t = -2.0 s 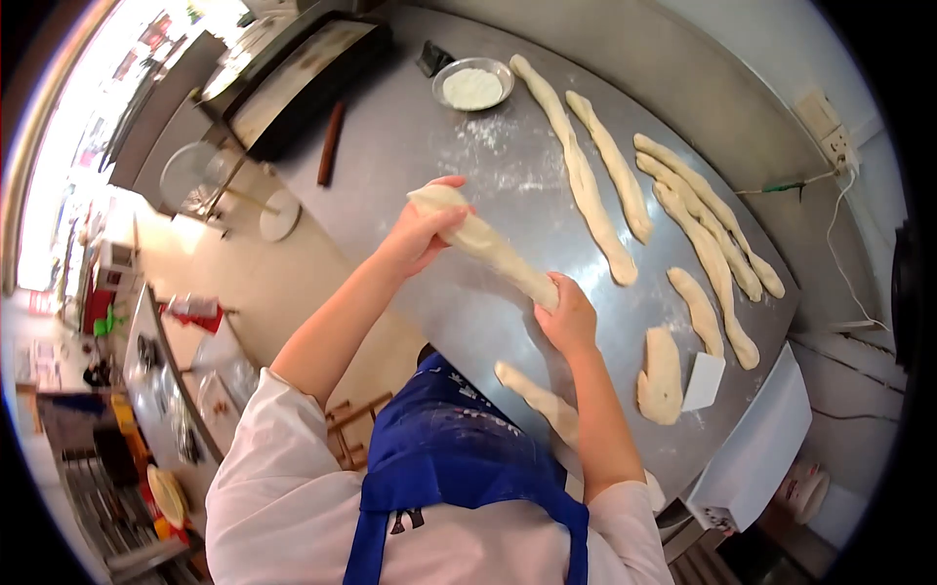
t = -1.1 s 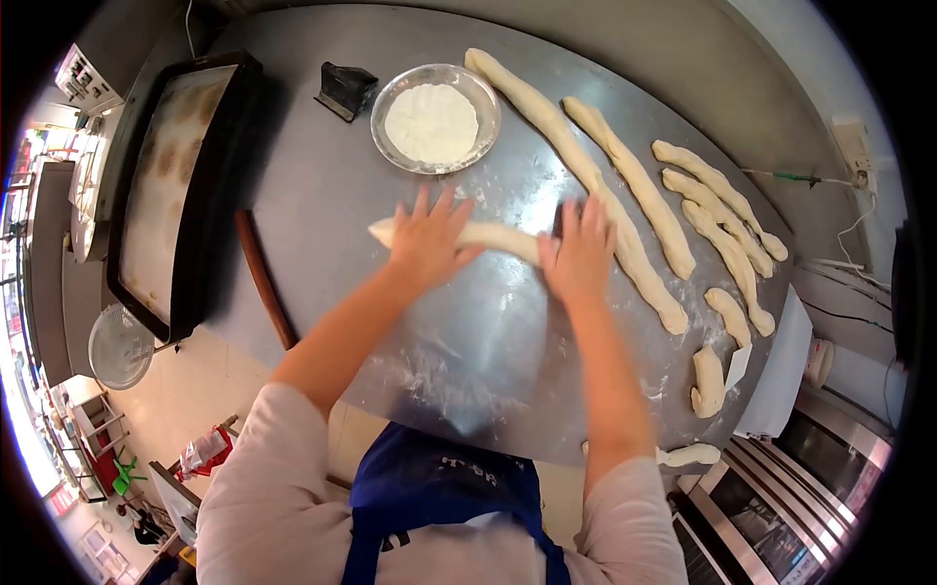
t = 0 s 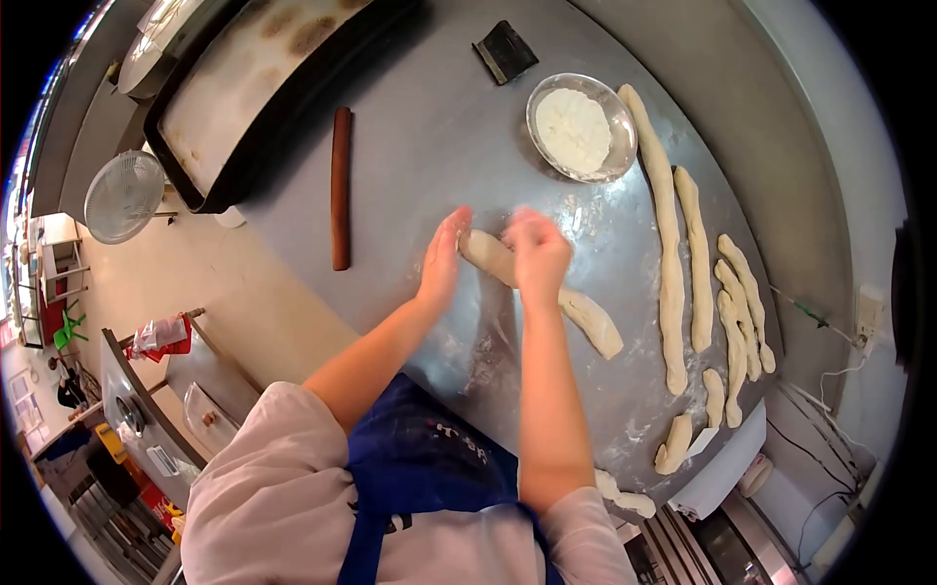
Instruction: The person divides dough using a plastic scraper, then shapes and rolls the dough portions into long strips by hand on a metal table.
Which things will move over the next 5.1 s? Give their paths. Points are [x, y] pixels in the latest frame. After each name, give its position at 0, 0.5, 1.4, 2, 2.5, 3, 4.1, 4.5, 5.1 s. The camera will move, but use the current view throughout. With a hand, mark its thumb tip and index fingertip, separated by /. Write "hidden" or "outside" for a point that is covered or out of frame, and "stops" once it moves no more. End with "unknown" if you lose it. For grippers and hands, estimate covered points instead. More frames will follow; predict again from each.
smooth dough strip: [553, 295] [577, 246] [584, 357] [656, 485] stops
thick dough piece: [674, 445] [674, 445] [674, 445] [674, 445] [674, 446] [662, 447] [664, 458] [664, 465] [660, 480]
white plastic scraper: [701, 442] [701, 442] [701, 442] [701, 442] [699, 438] [690, 423] [681, 446] [666, 446] [658, 463]
left hand: [454, 227]/[462, 211] [568, 240]/[570, 199] [485, 306]/[506, 275] [604, 457]/[613, 445] [680, 453]/[687, 421] [677, 441]/[688, 420] [670, 458]/[666, 446] [664, 469]/[661, 454] [662, 496]/[660, 483]
right hand: [512, 225]/[514, 218] [608, 250]/[645, 239] [587, 381]/[608, 367] [665, 488]/[679, 480] [703, 447]/[708, 440] [692, 439]/[692, 436] [686, 457]/[688, 451] [670, 455]/[672, 447] [667, 467]/[671, 460]

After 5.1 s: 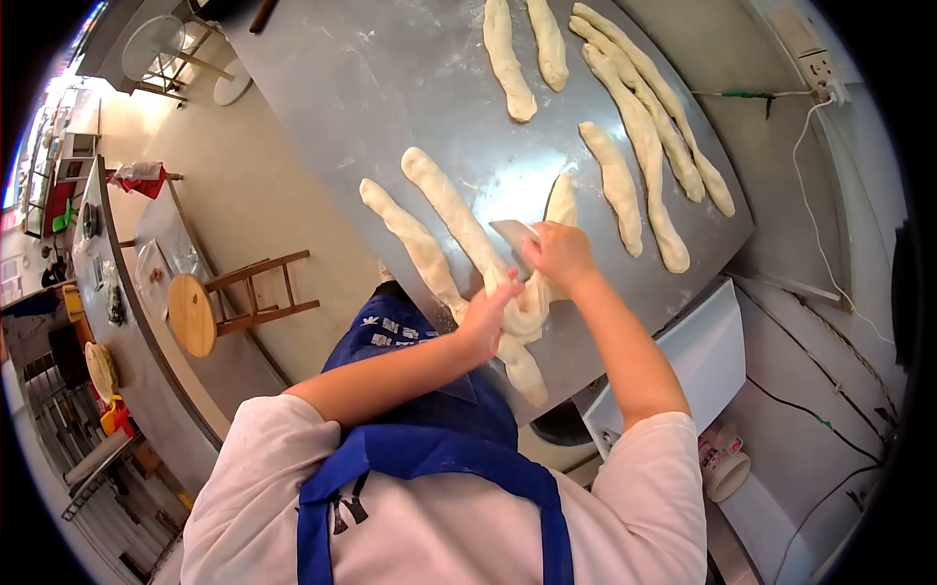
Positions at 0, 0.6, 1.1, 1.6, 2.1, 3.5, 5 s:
thick dough piece: [533, 295] [549, 279] [512, 214] [375, 81] [355, 69] outside [391, 24]
white plastic scraper: [515, 238] [572, 246] [556, 194] [539, 175] [571, 174] stops
left hand: [515, 283]/[519, 274] [548, 310]/[551, 313] [487, 193]/[506, 209] [314, 39]/[325, 48] [323, 73]/[342, 42] [303, 10]/outside [363, 38]/[383, 8]
right hand: [528, 241]/[539, 239] [565, 249]/[565, 249] [555, 205]/[551, 197] [544, 171]/[546, 174] [390, 101]/[408, 77] outside [441, 56]/[471, 39]

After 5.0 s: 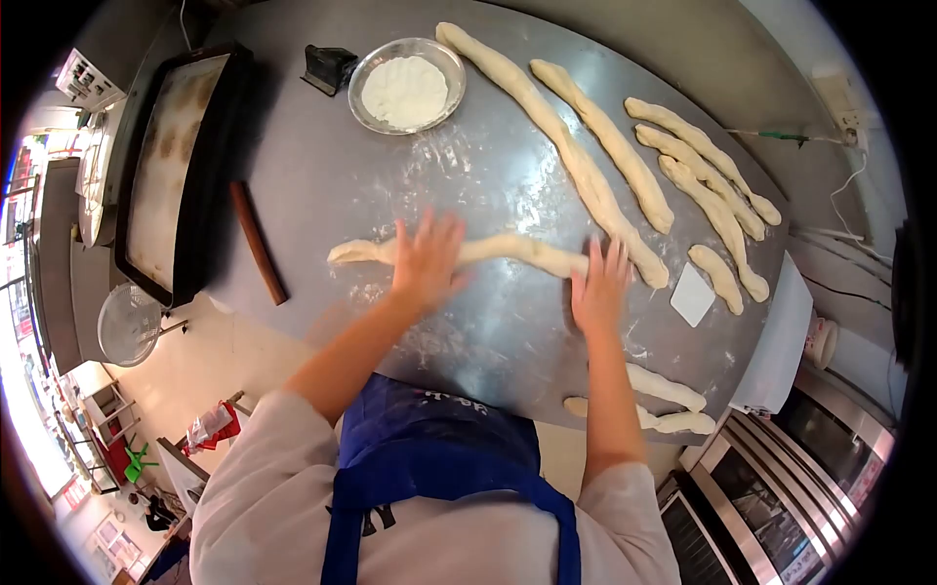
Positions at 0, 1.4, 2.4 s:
thick dough piece: [490, 247] [674, 366] [687, 355]
left hand: [470, 279]/[460, 225] [599, 352]/[611, 331] [444, 415]/[431, 391]
right hand: [577, 270]/[599, 240] [714, 377]/[726, 368] [702, 318]/[702, 307]

